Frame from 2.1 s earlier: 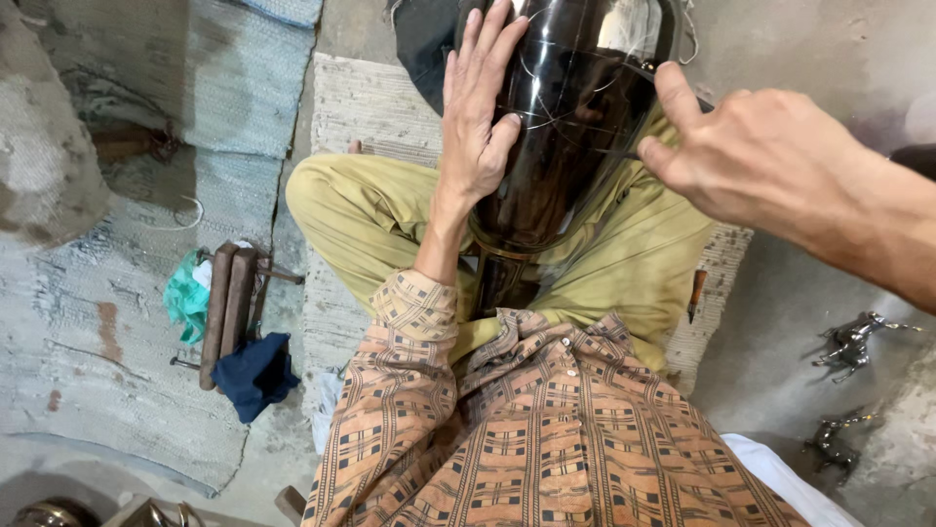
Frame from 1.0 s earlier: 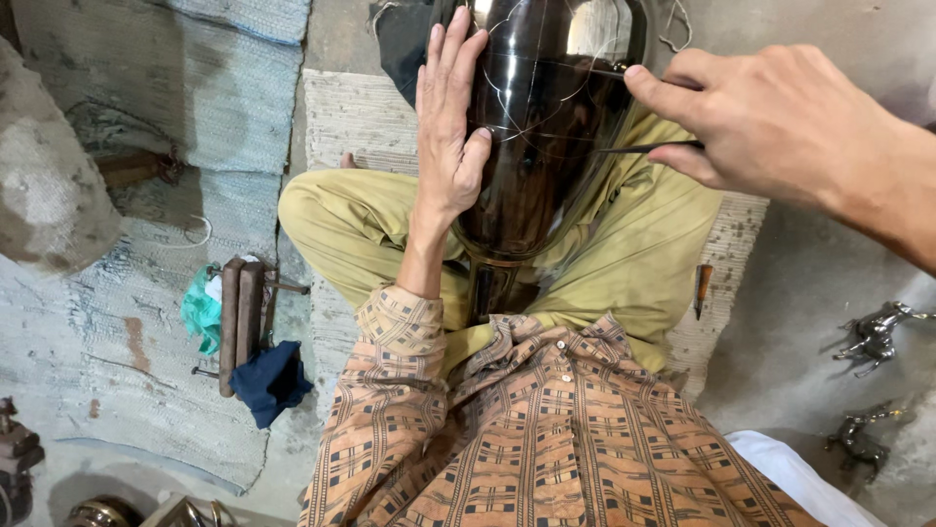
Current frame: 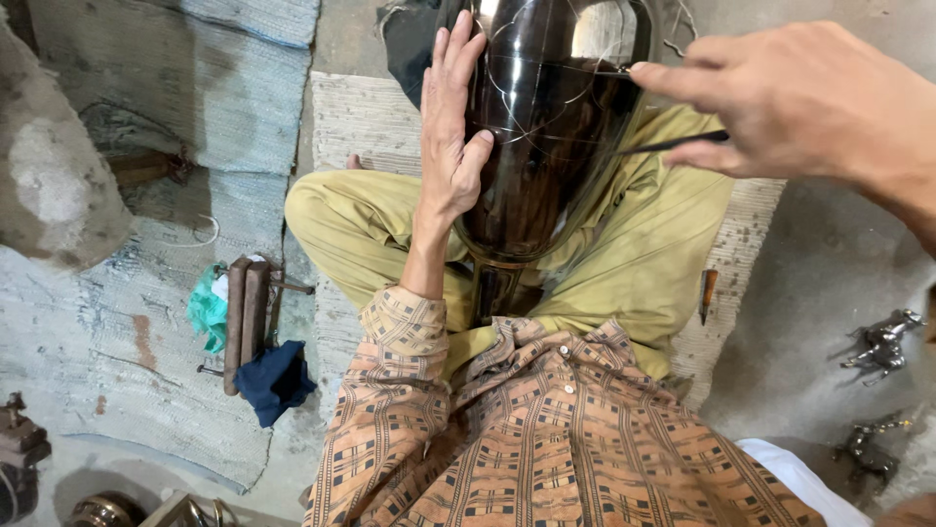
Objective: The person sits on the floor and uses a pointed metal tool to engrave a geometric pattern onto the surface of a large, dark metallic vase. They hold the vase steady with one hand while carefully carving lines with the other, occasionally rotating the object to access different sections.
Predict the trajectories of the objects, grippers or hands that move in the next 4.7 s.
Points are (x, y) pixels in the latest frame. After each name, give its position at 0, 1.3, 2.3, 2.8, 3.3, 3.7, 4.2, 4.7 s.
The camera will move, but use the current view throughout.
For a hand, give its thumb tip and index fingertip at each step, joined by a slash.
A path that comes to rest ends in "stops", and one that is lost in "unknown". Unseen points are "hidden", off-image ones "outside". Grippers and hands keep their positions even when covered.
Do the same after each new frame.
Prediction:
large dark metallic vase: (544, 117) (539, 103) (535, 100) (535, 102) (534, 103) (534, 103) (533, 103) hidden
black metal divider compass: (684, 120) (738, 95) (701, 79) (697, 80) (693, 80) stops
left hand: (486, 136)/(473, 48) (481, 125)/(454, 90) (592, 147)/(621, 74) stops
right hand: (676, 170)/(652, 81) (698, 132)/(744, 49) (678, 102)/(700, 15) (673, 104)/(695, 17) (668, 104)/(688, 15) stops

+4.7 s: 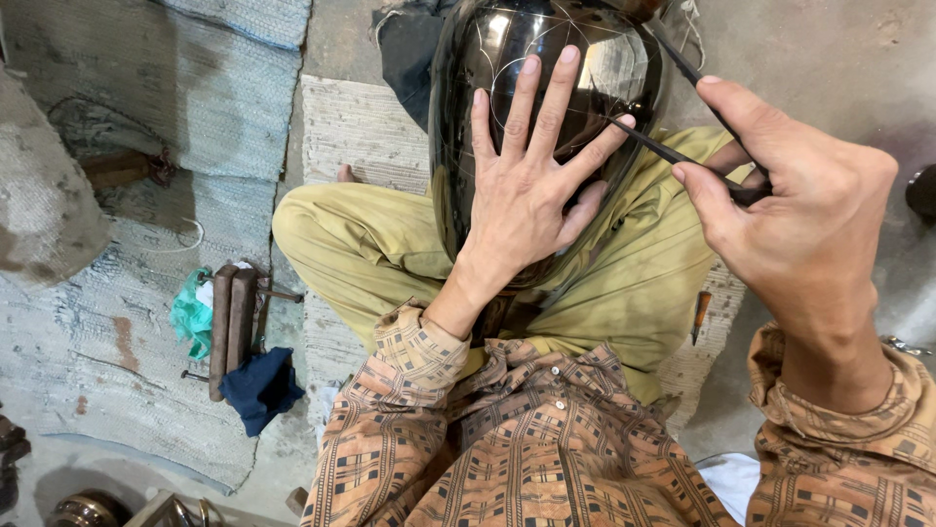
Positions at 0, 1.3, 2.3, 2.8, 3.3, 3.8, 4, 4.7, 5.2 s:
black metal divider compass: (709, 138) (693, 135) (581, 165) (589, 168) (632, 165) (642, 165) (654, 171) stops
right hand: (682, 160)/(711, 77) (676, 167)/(695, 79) (566, 215)/(595, 200) (577, 217)/(609, 202) (649, 199)/(643, 145) (660, 207)/(654, 138) (657, 212)/(658, 136) (655, 214)/(664, 148) (650, 215)/(657, 145)

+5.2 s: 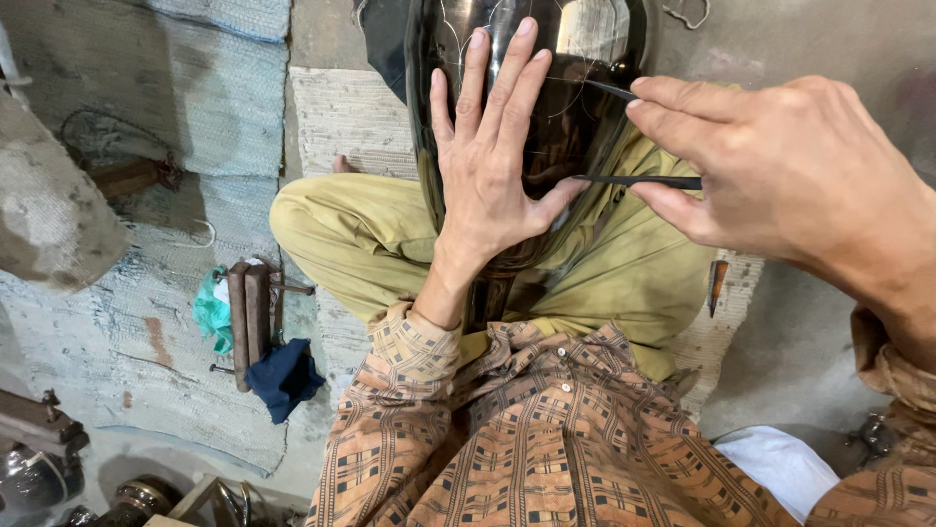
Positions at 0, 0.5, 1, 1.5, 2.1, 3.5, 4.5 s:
large dark metallic vase: (524, 113) (520, 113) (523, 116) (516, 119) (490, 134) (497, 125) (524, 101)
black metal divider compass: (643, 146) (649, 138) (645, 133) (647, 143) (573, 150) (618, 179) (642, 181)
left hand: (582, 176)/(536, 53) (575, 194)/(587, 72) (577, 193)/(589, 78) (534, 193)/(493, 71) (497, 199)/(458, 105) (540, 195)/(471, 110) (557, 197)/(480, 113)
right hand: (644, 192)/(647, 112) (653, 179)/(644, 108) (673, 169)/(647, 108) (664, 195)/(642, 106) (571, 182)/(580, 97) (588, 213)/(606, 109) (628, 221)/(640, 127)

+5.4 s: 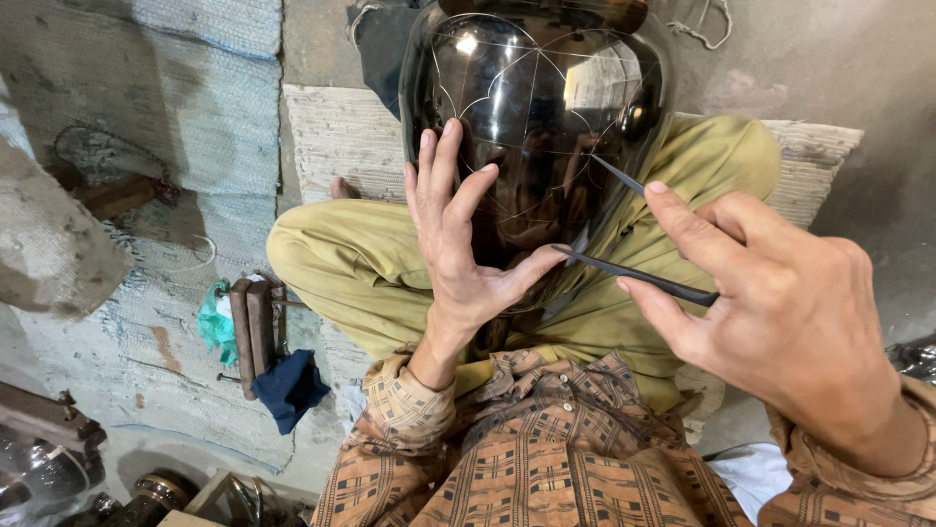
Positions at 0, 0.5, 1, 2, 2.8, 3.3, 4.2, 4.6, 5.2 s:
large dark metallic vase: (532, 149) (521, 156) (501, 169) (498, 182) (502, 179) (515, 178) (528, 177) (529, 177) (537, 177)
black metal divider compass: (655, 246) (642, 243) (583, 231) (579, 237) (571, 230) (623, 222) (671, 204) (677, 196) (710, 184)
left hand: (567, 248)/(489, 165) (567, 251)/(487, 162) (555, 248)/(469, 153) (549, 251)/(462, 161) (508, 242)/(467, 140) (509, 238)/(469, 134) (515, 244)/(469, 137) stops
right hand: (635, 287)/(652, 190) (631, 282)/(641, 187) (570, 269)/(627, 191) (567, 269)/(623, 212) (561, 264)/(621, 218) (625, 267)/(635, 173) (680, 238)/(653, 162) (688, 234)/(657, 156) (718, 238)/(693, 145)

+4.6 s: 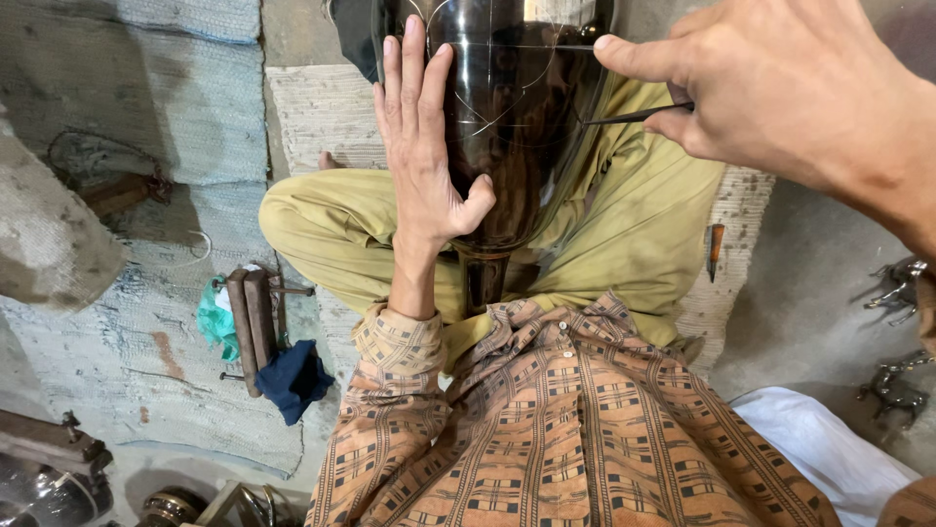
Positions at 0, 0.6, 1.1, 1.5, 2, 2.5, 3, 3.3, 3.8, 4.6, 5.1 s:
large dark metallic vase: (500, 94) (508, 92) (507, 87) (509, 87) (515, 91) (512, 91) (488, 69) stops
black metal divider compass: (643, 94) (675, 86) outside (690, 11) (706, 39) (702, 50) (678, 100) (681, 60) (686, 49) stops
left hand: (498, 167)/(438, 58) (496, 171)/(434, 59) (413, 138)/(369, 60) (398, 134)/(383, 55) (386, 115)/(421, 92) (385, 133)/(407, 86) (510, 109)/(412, 24) (570, 65)/outside (573, 61)/outside (573, 61)/outside (574, 59)/outside
right hand: (659, 131)/(619, 56) (690, 139)/(654, 51) outside (671, 18)/(657, 16) (681, 49)/(670, 30) (678, 63)/(669, 41) (649, 117)/(672, 50) (655, 88)/outside (652, 79)/outside (651, 78)/outside (652, 76)/outside

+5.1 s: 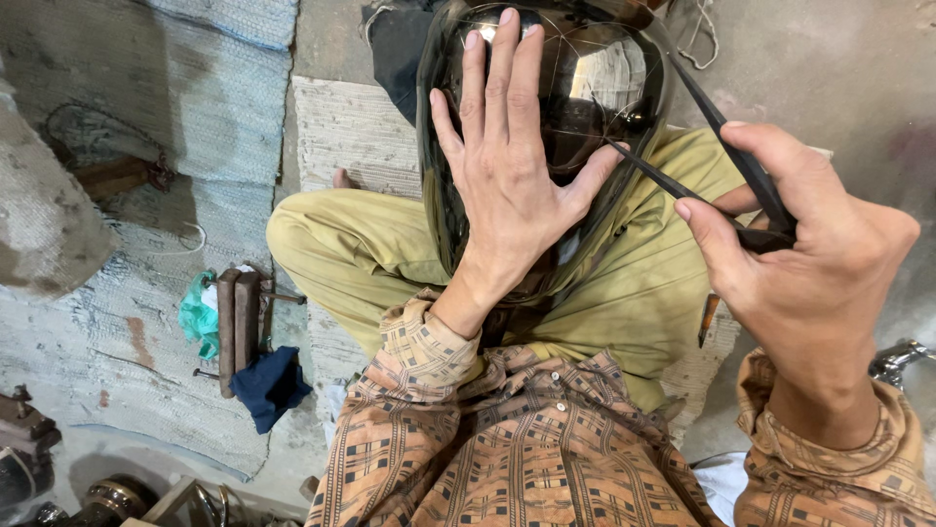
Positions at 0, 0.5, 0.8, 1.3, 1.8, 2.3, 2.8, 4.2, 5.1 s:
large dark metallic vase: (538, 146) (537, 151) (529, 155) (511, 159) (513, 159) (508, 159) (520, 156) (503, 168) (504, 178)
black metal divider compass: (724, 180) (719, 184) (640, 165) (572, 194) (577, 197) (607, 193) (623, 185) hidden (559, 176)
left hand: (615, 148)/(525, 41) (614, 152)/(526, 36) (564, 186)/(501, 67) (496, 226)/(454, 123) (494, 225)/(456, 125) (528, 227)/(551, 116) (531, 215)/(579, 121) (613, 174)/(630, 132) (461, 178)/(477, 64)
right hand: (690, 193)/(732, 127) (683, 199)/(724, 133) (674, 205)/(650, 149) (547, 243)/(592, 217) (559, 246)/(607, 221) (625, 239)/(639, 150) (653, 203)/(633, 148) (548, 168)/(648, 161) (568, 236)/(573, 184)

